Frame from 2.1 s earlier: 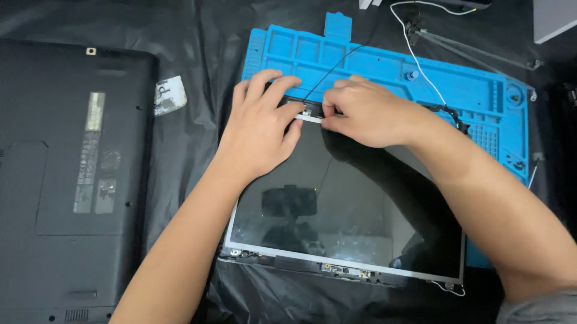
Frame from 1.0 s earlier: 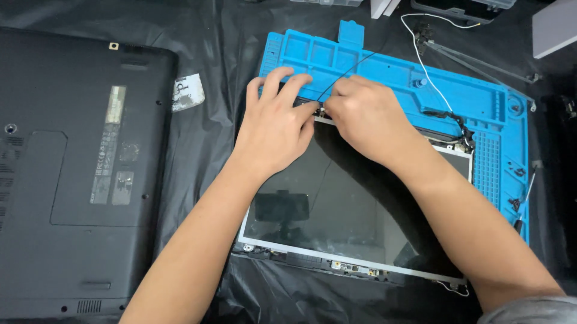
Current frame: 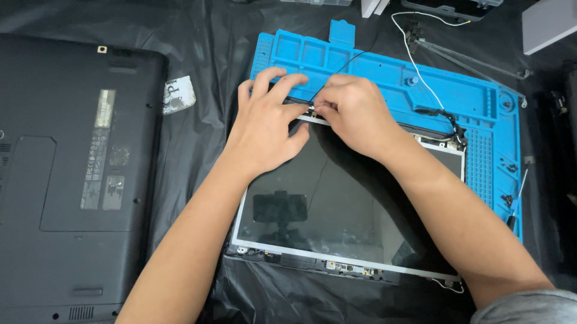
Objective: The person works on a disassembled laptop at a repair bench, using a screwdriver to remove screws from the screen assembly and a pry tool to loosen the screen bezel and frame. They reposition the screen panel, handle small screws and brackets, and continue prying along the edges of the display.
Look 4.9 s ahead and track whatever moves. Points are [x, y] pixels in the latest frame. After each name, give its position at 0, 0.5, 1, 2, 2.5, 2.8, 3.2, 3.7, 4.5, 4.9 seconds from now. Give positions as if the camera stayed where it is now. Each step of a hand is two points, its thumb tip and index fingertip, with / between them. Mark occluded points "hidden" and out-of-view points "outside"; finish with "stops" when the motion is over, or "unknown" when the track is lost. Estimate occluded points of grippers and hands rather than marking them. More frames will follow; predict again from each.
thin black antenna wire: [337, 72] [337, 72] [338, 72] [337, 73] [336, 73] [336, 75] [333, 73] [335, 73] [350, 64] [335, 72]
left hand: [305, 129]/[304, 114] [304, 129]/[303, 113] [302, 129]/[303, 115] [300, 131]/[305, 114] [301, 134]/[305, 114] [300, 135]/[305, 112] [298, 134]/[303, 112] [297, 135]/[303, 114] [281, 115]/[291, 94] [264, 105]/[278, 87]
right hand: [319, 108]/[319, 106] [320, 108]/[319, 107] [319, 109]/[323, 109] [323, 108]/[319, 104] [319, 113]/[320, 107] [321, 113]/[318, 107] [319, 112]/[316, 106] [324, 113]/[318, 108] [323, 105]/[318, 99] [321, 102]/[313, 90]

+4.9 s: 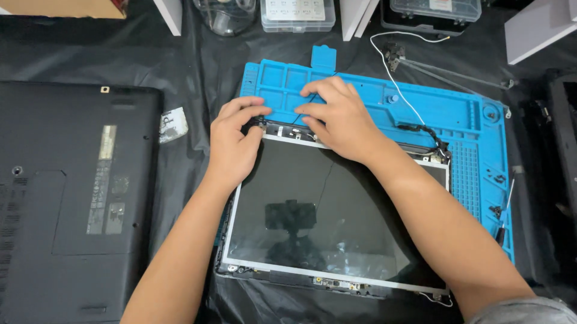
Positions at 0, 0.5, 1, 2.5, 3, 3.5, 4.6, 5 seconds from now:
thin black antenna wire: [316, 94] [332, 84] [325, 80] [306, 98] [318, 97] stops
black display cable bundle: [426, 130] [426, 130] [426, 130] [426, 130] [429, 136] [438, 142] [433, 133] [436, 135]
left hand: [255, 129]/[267, 111] [258, 122]/[256, 106] [260, 120]/[260, 114] [258, 129]/[265, 121] [263, 132]/[273, 121] [411, 175]/[422, 160] [416, 180]/[421, 152] [419, 181]/[423, 154]
right hand: [308, 122]/[299, 111] [305, 124]/[297, 112] [306, 126]/[291, 115] [453, 134]/[449, 125] [444, 161]/[434, 148] [443, 161]/[431, 153] [440, 164]/[429, 151] [443, 163]/[433, 155]

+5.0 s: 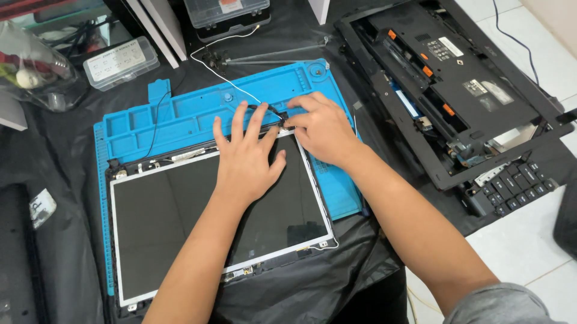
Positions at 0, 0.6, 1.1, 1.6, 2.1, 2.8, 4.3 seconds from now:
right hand: [298, 128]/[289, 126] [296, 128]/[287, 125] [297, 128]/[284, 121] [295, 128]/[286, 125] [295, 128]/[285, 123] [296, 129]/[286, 125] [295, 40]/[297, 45]

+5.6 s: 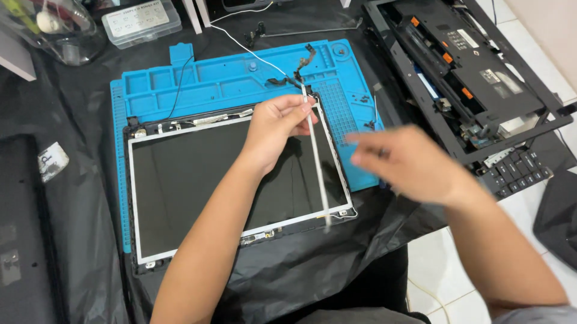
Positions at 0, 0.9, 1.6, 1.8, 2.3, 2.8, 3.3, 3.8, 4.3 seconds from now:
metal hinge bracket with long rail: [314, 144] [317, 154] [337, 143] [334, 148] [346, 124] [348, 131] [325, 139] stops
left hand: [308, 104]/[315, 104] [315, 122]/[316, 115] [328, 149]/[331, 125] [329, 143]/[332, 122] [320, 140]/[320, 134] [321, 144]/[322, 140] [328, 151]/[322, 141] [331, 157]/[323, 142] [333, 164]/[328, 139]
right hand: [356, 160]/[348, 138] [307, 100]/[306, 79] [315, 100]/[312, 87] [317, 93]/[313, 72] [342, 62]/[341, 62] [343, 63]/[341, 63] [312, 89]/[309, 74] [313, 92]/[310, 76] [309, 93]/[308, 79]

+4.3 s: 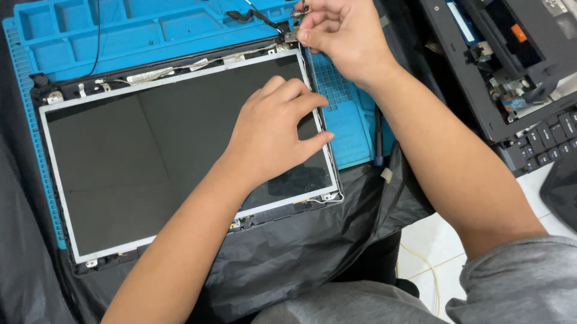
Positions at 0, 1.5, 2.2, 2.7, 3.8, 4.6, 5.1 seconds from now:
metal hinge bracket with long rail: [318, 106] [318, 111] [318, 113] [316, 112] [315, 116] stops
left hand: [329, 139]/[324, 106] [326, 141]/[321, 110] [327, 142]/[322, 112] [328, 201]/[326, 119] [326, 199]/[335, 140] [333, 200]/[341, 139] [331, 200]/[338, 142]
right hand: [300, 34]/[297, 13] [302, 49]/[298, 16] [298, 50]/[297, 19] [294, 50]/[295, 20] [289, 67]/[304, 52] [295, 52]/[292, 28] [291, 40]/[296, 33]

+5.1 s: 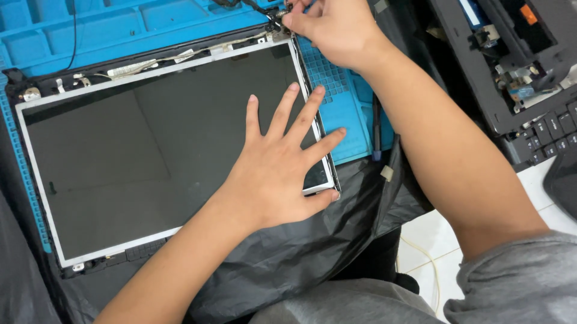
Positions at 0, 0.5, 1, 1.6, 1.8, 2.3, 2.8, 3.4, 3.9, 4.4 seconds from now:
left hand: [332, 196]/[340, 135] [334, 204]/[339, 132] [336, 201]/[337, 122] [318, 206]/[337, 133] [320, 205]/[335, 135] [318, 203]/[333, 139] [322, 194]/[332, 136] [322, 196]/[328, 141] [324, 197]/[313, 116] [325, 197]/[309, 112]
right hand: [290, 19]/[295, 10] [290, 35]/[293, 17] [282, 22]/[290, 20] [292, 15]/[295, 19] [292, 12]/[293, 18] [292, 10]/[292, 17] [288, 14]/[293, 15] [284, 30]/[295, 26] [285, 29]/[300, 26] [291, 65]/[312, 34]

